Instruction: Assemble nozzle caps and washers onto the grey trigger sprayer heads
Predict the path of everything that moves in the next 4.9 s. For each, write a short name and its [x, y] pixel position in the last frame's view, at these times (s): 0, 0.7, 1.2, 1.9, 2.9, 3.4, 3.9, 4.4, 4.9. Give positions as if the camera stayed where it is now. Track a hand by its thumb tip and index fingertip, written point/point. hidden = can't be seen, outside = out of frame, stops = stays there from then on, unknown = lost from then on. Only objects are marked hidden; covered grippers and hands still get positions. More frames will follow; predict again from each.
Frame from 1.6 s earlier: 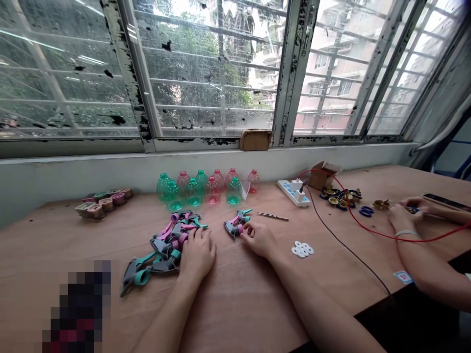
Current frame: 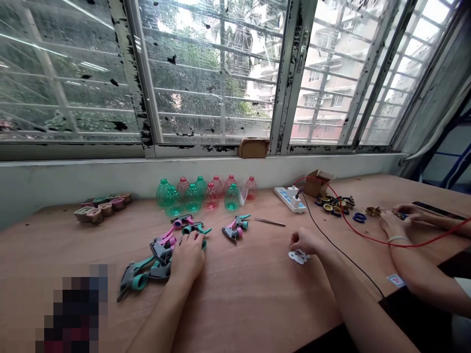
grey sprayer head with teal trigger: [197, 243] [199, 244] [210, 234] [226, 257] stops
white ring washer: [292, 253] [276, 236] [233, 244] [234, 252] [231, 258] [231, 258] hidden hidden hidden
left hand: [199, 248]/[204, 239] [195, 247]/[201, 242] [212, 241]/[212, 235] [224, 267]/[230, 260] [231, 263]/[232, 259] stops
right hand: [295, 250]/[293, 249] [275, 239]/[276, 238] [231, 245]/[231, 244] [233, 254]/[235, 251] [232, 258]/[230, 256] stops

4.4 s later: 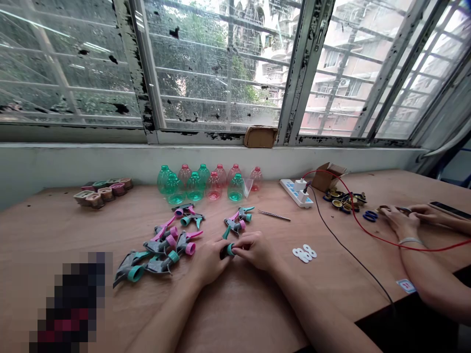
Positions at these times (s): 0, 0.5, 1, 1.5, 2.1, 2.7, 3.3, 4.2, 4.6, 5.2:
grey sprayer head with teal trigger: [227, 250] [228, 249] [227, 249] [228, 248] [228, 247] [229, 244] [237, 219] [233, 224] stops
grey sprayer head with pink trigger: [185, 244] [185, 244] [185, 244] [185, 244] [185, 244] [185, 244] [181, 239] [213, 240] [214, 241] [217, 240]
white ring washer: hidden hidden hidden hidden hidden hidden hidden [295, 250] [295, 249] [255, 234]
left hand: [230, 254]/[234, 253] [228, 253]/[233, 251] [228, 253]/[234, 249] [228, 253]/[232, 250] [227, 252]/[228, 251] [224, 253]/[234, 241] [210, 230]/[210, 227] [211, 240]/[220, 240] [214, 248]/[220, 236] [220, 245]/[225, 237]
right hand: [233, 250]/[231, 250] [234, 249]/[232, 249] [234, 248]/[231, 249] [233, 248]/[231, 249] [232, 246]/[229, 249] [231, 255]/[226, 239] [238, 219]/[241, 212] [300, 253]/[294, 249] [299, 251]/[295, 250] [253, 238]/[251, 233]

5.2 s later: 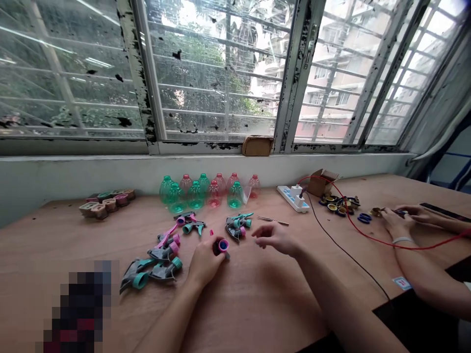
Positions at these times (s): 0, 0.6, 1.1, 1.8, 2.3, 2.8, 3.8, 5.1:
grey sprayer head with pink trigger: [220, 246] [229, 251] [229, 252] [230, 253] [230, 252] [230, 251] [233, 247] [261, 230]
grey sprayer head with teal trigger: [194, 227] [194, 227] [194, 227] [194, 227] [194, 227] [194, 227] [194, 227] [201, 238]
white ring washer: [256, 239] [233, 252] [232, 253] hidden hidden hidden hidden hidden
left hand: [223, 251]/[227, 243] [232, 258]/[238, 248] [233, 258]/[239, 247] [233, 259]/[243, 246] [232, 258]/[243, 245] [232, 257]/[243, 248] [218, 239]/[217, 227] [223, 244]/[222, 243]
right hand: [255, 243]/[252, 239] [233, 250]/[234, 249] [235, 251]/[232, 252] [234, 251]/[232, 252] [233, 250]/[231, 252] [233, 250]/[230, 252] [234, 253]/[235, 245] [258, 236]/[259, 226]

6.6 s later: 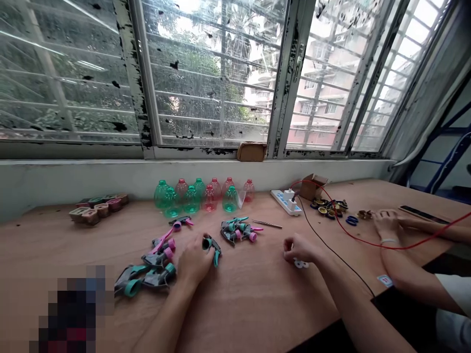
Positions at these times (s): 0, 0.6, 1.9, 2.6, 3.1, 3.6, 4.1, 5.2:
grey sprayer head with teal trigger: [211, 247] [232, 269] [227, 260] [227, 260] [226, 258] [225, 266] [225, 269] [226, 262]
white ring washer: [286, 257] hidden [228, 251] [227, 253] [227, 252] hidden hidden [228, 258]
left hand: [210, 247]/[209, 239] [234, 269]/[233, 266] [229, 261]/[234, 250] [229, 259]/[233, 250] [229, 259]/[232, 252] [225, 270]/[233, 264] [225, 274]/[237, 267] [231, 265]/[237, 255]
right hand: [286, 257]/[286, 255] [222, 256]/[226, 254] [230, 248]/[225, 245] [230, 250]/[225, 248] [230, 251]/[227, 251] [229, 261]/[227, 259] [230, 263]/[227, 265] [235, 262]/[229, 259]

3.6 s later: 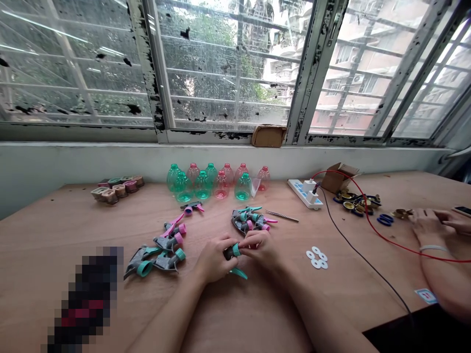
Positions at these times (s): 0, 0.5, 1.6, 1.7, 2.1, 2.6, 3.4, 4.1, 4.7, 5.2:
grey sprayer head with teal trigger: [233, 256] [233, 258] [234, 252] [234, 248] [235, 247] [265, 220] hidden hidden hidden hidden
white ring washer: hidden hidden hidden hidden hidden hidden [316, 248] [314, 246] [241, 234] [243, 235]
left hand: [233, 258]/[242, 253] [233, 263]/[246, 257] [239, 255]/[247, 245] [237, 253]/[245, 241] [239, 251]/[240, 228] [232, 235]/[230, 221] [236, 239]/[237, 230] [235, 242]/[238, 238] [239, 249]/[243, 247] [214, 229]/[210, 234]
right hand: [237, 250]/[235, 248] [239, 253]/[236, 254] [244, 252]/[237, 248] [239, 255]/[235, 239] [239, 250]/[235, 237] [266, 215]/[272, 213] [308, 237]/[306, 236] [316, 249]/[314, 248] [242, 233]/[240, 233] [243, 235]/[239, 235]

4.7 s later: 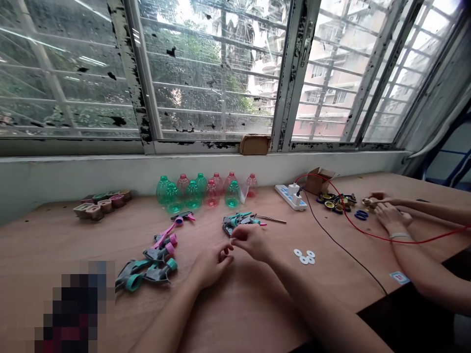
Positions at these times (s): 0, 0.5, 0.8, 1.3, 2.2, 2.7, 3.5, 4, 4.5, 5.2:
grey sprayer head with teal trigger: [159, 272] [159, 272] [159, 272] [180, 256] [222, 267] [206, 244] [223, 242] [231, 247] stops
grey sprayer head with pink trigger: [158, 254] [158, 254] [158, 254] [181, 252] [242, 246] [211, 236] stops
left hand: [232, 257]/[235, 254] [206, 239]/[202, 244] [212, 236]/[208, 243] [184, 256]/[183, 253] [216, 277]/[230, 268] [205, 253]/[211, 244] [225, 248]/[229, 239] [234, 255]/[237, 244] [232, 256]/[236, 247] [232, 256]/[236, 252]
right hand: [233, 241]/[232, 241] [235, 242]/[231, 242] [235, 244]/[232, 243] [234, 246]/[230, 245] [232, 246]/[231, 245] [233, 243]/[231, 241] [237, 241]/[238, 238] [233, 247]/[234, 245] [232, 250]/[232, 248] [233, 249]/[232, 254]

